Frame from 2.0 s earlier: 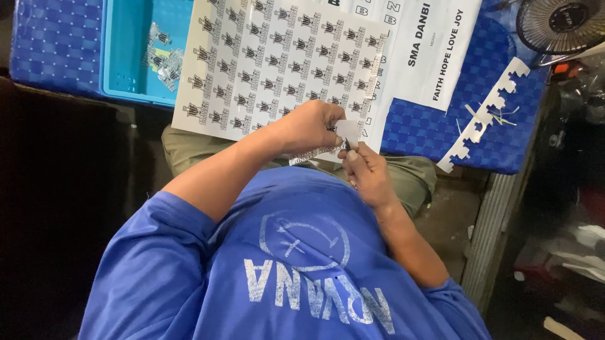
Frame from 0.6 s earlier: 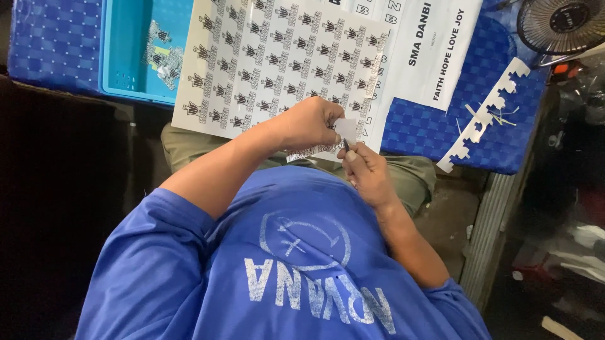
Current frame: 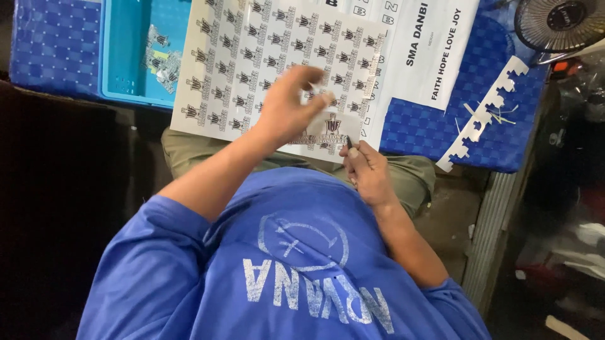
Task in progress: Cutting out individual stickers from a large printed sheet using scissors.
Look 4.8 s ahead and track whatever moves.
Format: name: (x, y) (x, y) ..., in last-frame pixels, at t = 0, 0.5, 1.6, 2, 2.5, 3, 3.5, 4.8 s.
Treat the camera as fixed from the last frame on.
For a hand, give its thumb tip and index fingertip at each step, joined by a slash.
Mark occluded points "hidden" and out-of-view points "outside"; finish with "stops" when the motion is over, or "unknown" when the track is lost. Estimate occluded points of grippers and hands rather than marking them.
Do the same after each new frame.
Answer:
small printed sticker strip: (324, 130) (327, 123) stops
small red-handled scissors: (350, 146) (352, 145) (343, 150) (342, 151) (343, 151) (344, 149) (343, 151) (335, 153)
left hand: (322, 97)/(323, 87) (335, 143)/(327, 161) (328, 132)/(320, 157) (330, 133)/(319, 157) (329, 134)/(319, 159) (330, 135)/(320, 159) (331, 135)/(321, 160) (326, 133)/(327, 136)
right hand: (353, 150)/(341, 158) (353, 147)/(340, 157) (346, 154)/(335, 163) (345, 155)/(334, 164) (345, 155)/(333, 161) (346, 154)/(335, 161) (345, 154)/(335, 162) (338, 152)/(329, 172)

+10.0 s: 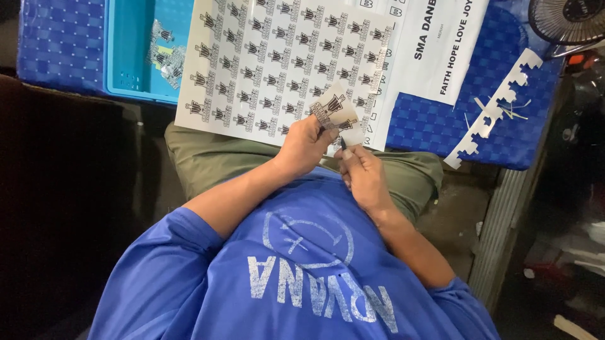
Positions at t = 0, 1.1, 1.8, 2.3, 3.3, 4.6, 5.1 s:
small printed sticker strip: (338, 117) (339, 118) (338, 118) (338, 118) (326, 105) (346, 122) (348, 120)
small red-handled scissors: (344, 147) (344, 148) (344, 148) (343, 148) (353, 144) (381, 139) (382, 139)
right hand: (347, 152)/(335, 159) (346, 151)/(336, 160) (346, 151)/(336, 161) (346, 152)/(336, 159) (354, 148)/(343, 153) (365, 138)/(369, 133) (365, 139)/(369, 133)

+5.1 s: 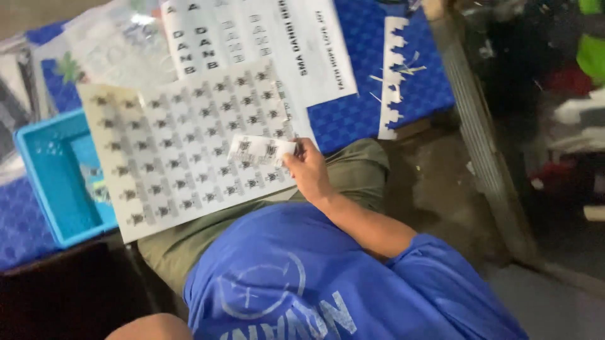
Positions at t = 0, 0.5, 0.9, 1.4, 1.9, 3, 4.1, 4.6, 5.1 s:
small printed sticker strip: (261, 150) (255, 151) (260, 174) (265, 163) (258, 172) (266, 163) stops
small red-handled scissors: (299, 149) (294, 150) (293, 159) (293, 168) (285, 191) (285, 177) stops
right hand: (284, 158)/(286, 150) (279, 157)/(282, 150) (282, 169)/(278, 152) (292, 153)/(280, 166) (276, 173)/(278, 196) (279, 171)/(278, 181) stops

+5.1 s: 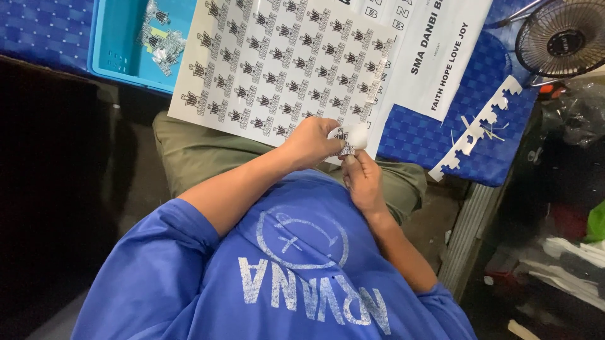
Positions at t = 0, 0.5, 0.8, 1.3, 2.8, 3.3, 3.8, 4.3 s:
small red-handled scissors: (348, 163) (347, 164) (347, 164) (347, 163) (357, 153) (350, 168) stops
left hand: (345, 147)/(341, 138) (342, 146)/(341, 141) (342, 147)/(342, 141) (343, 148)/(341, 144) (339, 123)/(336, 126) (340, 139)/(340, 132) (336, 131)/(339, 133) (339, 134)/(340, 137)
right hand: (349, 156)/(339, 161) (348, 158)/(338, 163) (347, 157)/(339, 164) (348, 157)/(340, 167) (365, 136)/(351, 132) (355, 146)/(342, 161) stops

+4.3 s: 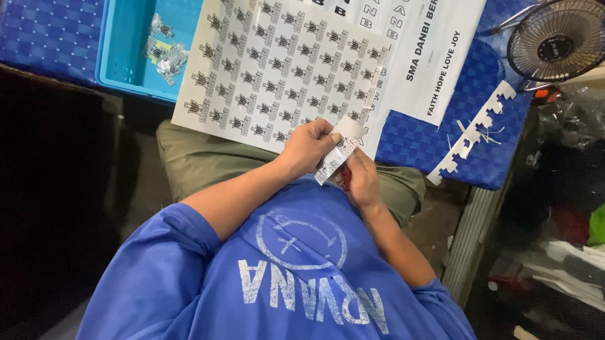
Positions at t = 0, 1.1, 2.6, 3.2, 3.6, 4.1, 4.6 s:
right hand: (350, 147)/(337, 159) (347, 147)/(333, 148) (345, 157)/(339, 169) stops

